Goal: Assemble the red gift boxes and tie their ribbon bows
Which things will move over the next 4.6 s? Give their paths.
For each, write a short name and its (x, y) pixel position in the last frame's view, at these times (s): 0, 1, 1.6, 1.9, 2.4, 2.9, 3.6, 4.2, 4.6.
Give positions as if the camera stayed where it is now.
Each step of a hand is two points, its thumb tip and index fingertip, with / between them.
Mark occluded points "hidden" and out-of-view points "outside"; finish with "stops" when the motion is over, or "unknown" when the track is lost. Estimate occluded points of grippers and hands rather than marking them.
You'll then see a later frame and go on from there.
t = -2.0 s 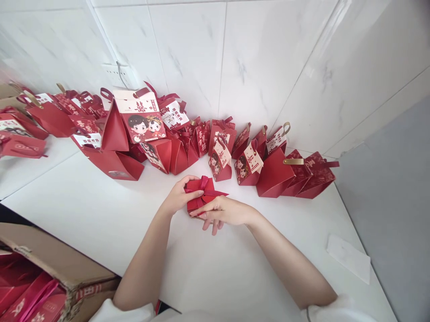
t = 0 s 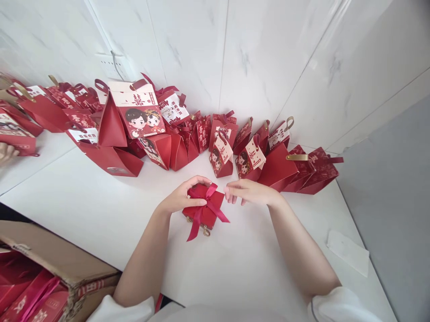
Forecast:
square red gift box with ribbon bow: (204, 207) (210, 208) (211, 206) (210, 207) (208, 197) (210, 194) stops
left hand: (206, 199)/(208, 184) (204, 179)/(202, 185) (207, 185)/(202, 190) (206, 184)/(200, 192) (197, 175)/(193, 185) (195, 176)/(192, 186) stops
right hand: (223, 190)/(230, 201) (219, 191)/(233, 196) (220, 191)/(232, 197) (219, 188)/(231, 197) (217, 179)/(226, 190) (219, 178)/(230, 188) stops

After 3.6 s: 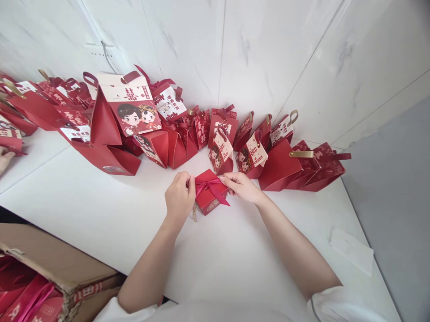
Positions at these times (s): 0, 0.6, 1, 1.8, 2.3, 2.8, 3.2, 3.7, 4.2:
left hand: (191, 178)/(189, 186) (192, 178)/(189, 187) (191, 177)/(190, 185) (200, 175)/(197, 176) (214, 188)/(209, 182) (216, 190)/(211, 183) (215, 190)/(211, 183) (216, 190)/(211, 183) (201, 177)/(205, 185)
right hand: (220, 178)/(230, 188) (221, 178)/(228, 189) (222, 178)/(229, 189) (225, 178)/(233, 188) (224, 175)/(227, 181) (224, 171)/(227, 180) (217, 187)/(225, 183) (217, 188)/(224, 181) (227, 171)/(223, 173)

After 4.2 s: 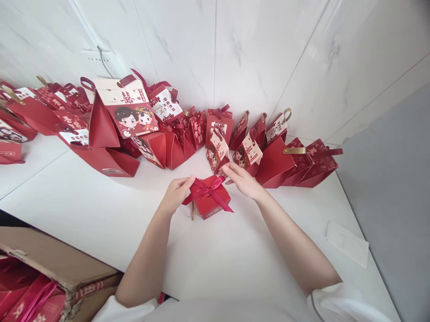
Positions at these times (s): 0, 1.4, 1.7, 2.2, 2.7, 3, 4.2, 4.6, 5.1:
square red gift box with ribbon bow: (210, 197) (197, 164) (194, 163) (193, 163) (194, 166) (202, 169) (199, 175) (201, 174) (197, 171)
left hand: (197, 176)/(202, 184) (200, 180)/(175, 160) (198, 182)/(173, 163) (203, 184)/(172, 162) (201, 184)/(174, 166) (206, 187)/(180, 163) (184, 176)/(189, 168) (185, 173)/(192, 169) (183, 172)/(193, 167)
right hand: (223, 170)/(220, 172) (230, 170)/(223, 164) (207, 191)/(193, 181) (218, 197)/(203, 196) (237, 200)/(230, 209) (240, 186)/(226, 184) (213, 182)/(214, 163) (209, 187)/(220, 164) (212, 191)/(220, 168)

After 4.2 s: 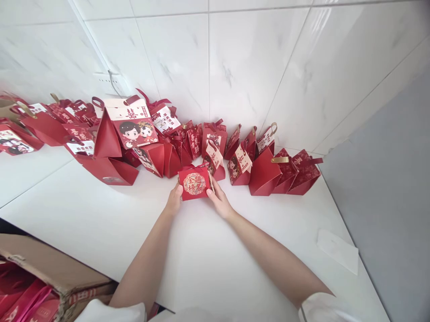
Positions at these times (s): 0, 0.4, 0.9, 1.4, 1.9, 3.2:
left hand: (181, 184)/(186, 176) (182, 181)/(189, 178) (180, 180)/(189, 175) (179, 182)/(193, 176) (174, 185)/(197, 181) (186, 197)/(173, 168)
right hand: (208, 189)/(209, 172) (204, 195)/(215, 173) (206, 198)/(214, 176) (207, 200)/(218, 178) (201, 207)/(207, 185) (213, 191)/(214, 178)

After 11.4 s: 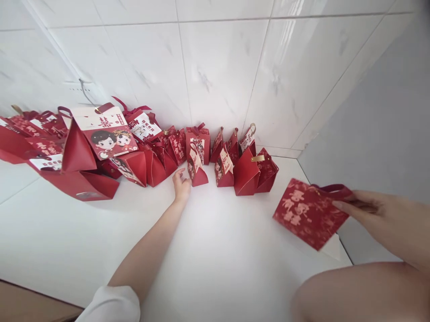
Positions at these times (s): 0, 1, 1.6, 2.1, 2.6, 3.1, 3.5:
red floral gift box with red strap: (310, 214) (206, 215) (197, 200) (196, 193) stops
left hand: (189, 180)/(185, 170) (203, 207)/(192, 211) unknown
right hand: (337, 197)/(332, 197) (227, 203)/(221, 206) (219, 190)/(210, 188) (217, 188)/(207, 175) (198, 184)/(192, 178) stops

